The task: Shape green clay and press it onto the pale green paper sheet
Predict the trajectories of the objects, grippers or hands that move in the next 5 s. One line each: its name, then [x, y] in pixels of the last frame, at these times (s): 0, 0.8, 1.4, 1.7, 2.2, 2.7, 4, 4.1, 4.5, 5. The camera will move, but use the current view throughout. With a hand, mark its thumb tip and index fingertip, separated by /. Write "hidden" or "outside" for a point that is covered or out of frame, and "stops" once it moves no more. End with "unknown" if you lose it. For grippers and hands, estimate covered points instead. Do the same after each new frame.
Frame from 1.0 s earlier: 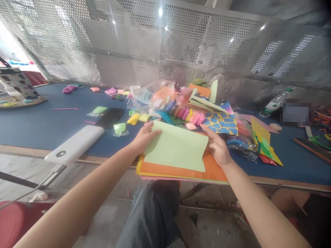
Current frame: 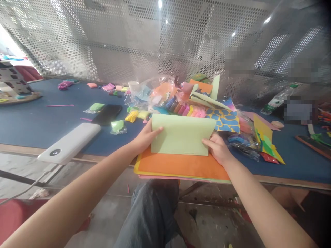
pale green paper sheet: [182, 135] [184, 135] [184, 127] [183, 127] [184, 128] [184, 128] [176, 148] [175, 148] [176, 150] [178, 150]
left hand: [164, 127]/[162, 119] [166, 130]/[164, 117] [165, 130]/[167, 128] [165, 131]/[167, 127] [166, 132]/[167, 126] [165, 127]/[166, 127] [158, 141]/[145, 122] [157, 142]/[143, 121] [157, 147]/[175, 144] [175, 147]/[181, 142]
right hand: [201, 139]/[199, 131] [201, 139]/[202, 125] [204, 135]/[201, 127] [203, 137]/[202, 124] [203, 137]/[200, 133] [202, 137]/[199, 133] [196, 149]/[200, 127] [196, 150]/[199, 128] [194, 151]/[197, 130] [197, 150]/[198, 129]

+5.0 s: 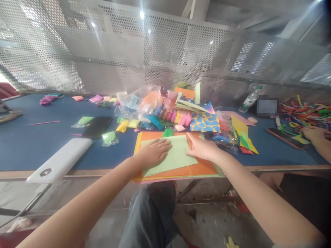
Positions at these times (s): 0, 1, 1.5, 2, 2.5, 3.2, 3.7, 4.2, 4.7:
pale green paper sheet: [170, 154] [167, 160] [168, 157] [165, 157] [164, 157] [161, 158] [161, 159] [162, 163] [159, 158]
left hand: [166, 152]/[172, 146] [164, 158]/[166, 145] [144, 157]/[146, 145] [166, 181]/[170, 161] [161, 181]/[166, 164] [152, 179]/[162, 165] [154, 179]/[162, 165] [154, 183]/[160, 168] [148, 175]/[156, 167]
right hand: [186, 152]/[186, 133] [168, 151]/[169, 138] [183, 146]/[181, 137] [173, 164]/[168, 152] [184, 147]/[183, 139] [183, 159]/[181, 144] [188, 153]/[184, 143] [194, 163]/[187, 152] [210, 172]/[205, 179]

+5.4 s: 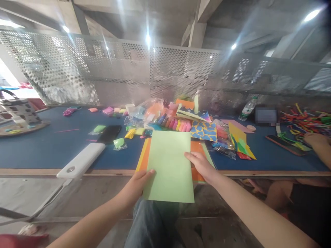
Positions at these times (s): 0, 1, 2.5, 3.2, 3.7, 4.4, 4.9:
pale green paper sheet: [170, 165] [167, 156] [172, 162] [173, 160] [169, 157] stops
clear packet of bright green clay: [173, 137] [173, 137] [172, 137] [172, 142] [168, 129] [168, 130] [164, 134]
left hand: [156, 168]/[160, 178] [169, 176]/[176, 167] [165, 193]/[171, 175] [170, 170]/[170, 166] [168, 130]/[166, 134] [167, 130]/[165, 134] [165, 137]/[166, 130]
right hand: [183, 152]/[182, 162] [184, 172]/[177, 180] [173, 140]/[171, 135] [176, 138]/[172, 138] [172, 130]/[174, 129] [171, 132]/[173, 136] [167, 136]/[166, 135]

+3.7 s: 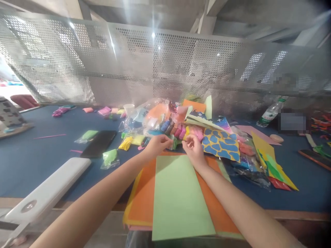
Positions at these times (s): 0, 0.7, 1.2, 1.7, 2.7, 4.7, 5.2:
clear packet of bright green clay: [175, 143] [176, 144] [170, 149] [172, 152] [163, 141] [147, 147] [147, 147]
left hand: [175, 143]/[171, 147] [174, 143]/[171, 148] [170, 151]/[172, 141] [164, 155]/[172, 139] [164, 145]/[160, 137] [210, 169]/[221, 155] [186, 156]/[191, 143]
right hand: [181, 142]/[182, 141] [180, 145]/[182, 152] [174, 152]/[172, 149] [170, 157]/[167, 152] [188, 139]/[187, 139] unknown

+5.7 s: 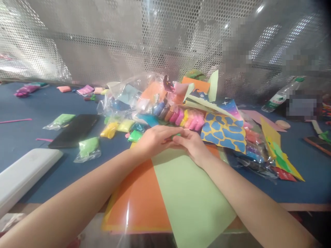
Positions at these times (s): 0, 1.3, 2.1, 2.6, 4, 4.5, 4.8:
clear packet of bright green clay: [136, 136] [136, 136] [136, 136] [136, 136] [154, 138] [167, 137] [169, 138]
small piece of green clay: hidden hidden [175, 133] [175, 129] [182, 141] [184, 139] [180, 142]
left hand: [179, 142]/[183, 132] [179, 142]/[179, 134] [181, 139]/[180, 130] [179, 132]/[178, 130] [152, 142]/[153, 135] [166, 137]/[163, 133] [164, 139]/[164, 132]
right hand: [173, 138]/[169, 136] [176, 135]/[172, 139] [177, 133]/[175, 135] [178, 132]/[179, 131] [171, 141]/[167, 140] [170, 140]/[167, 136] [167, 144]/[166, 135]

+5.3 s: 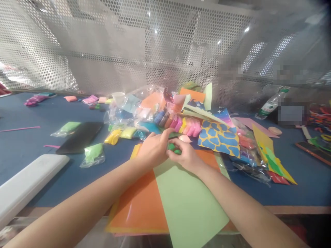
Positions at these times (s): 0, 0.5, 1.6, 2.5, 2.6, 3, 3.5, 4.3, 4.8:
clear packet of bright green clay: [170, 146] [169, 146] hidden [141, 145] stops
small piece of green clay: [177, 152] [181, 148] hidden [175, 138] [176, 138] [174, 137] [175, 136] [174, 137] [175, 134]
left hand: [163, 147]/[172, 130] [168, 145]/[171, 141] [166, 136]/[163, 123] [178, 138]/[176, 141] [178, 137]/[176, 141] [172, 133]/[170, 135] [176, 137]/[174, 139] [179, 143]/[179, 142] [173, 132]/[175, 135]
right hand: [167, 151]/[165, 145] [174, 153]/[174, 153] [201, 121]/[200, 142] [179, 135]/[177, 133] [182, 132]/[181, 131] [177, 137]/[177, 135] [176, 136]/[177, 138] [175, 138]/[175, 136] [182, 132]/[185, 140]

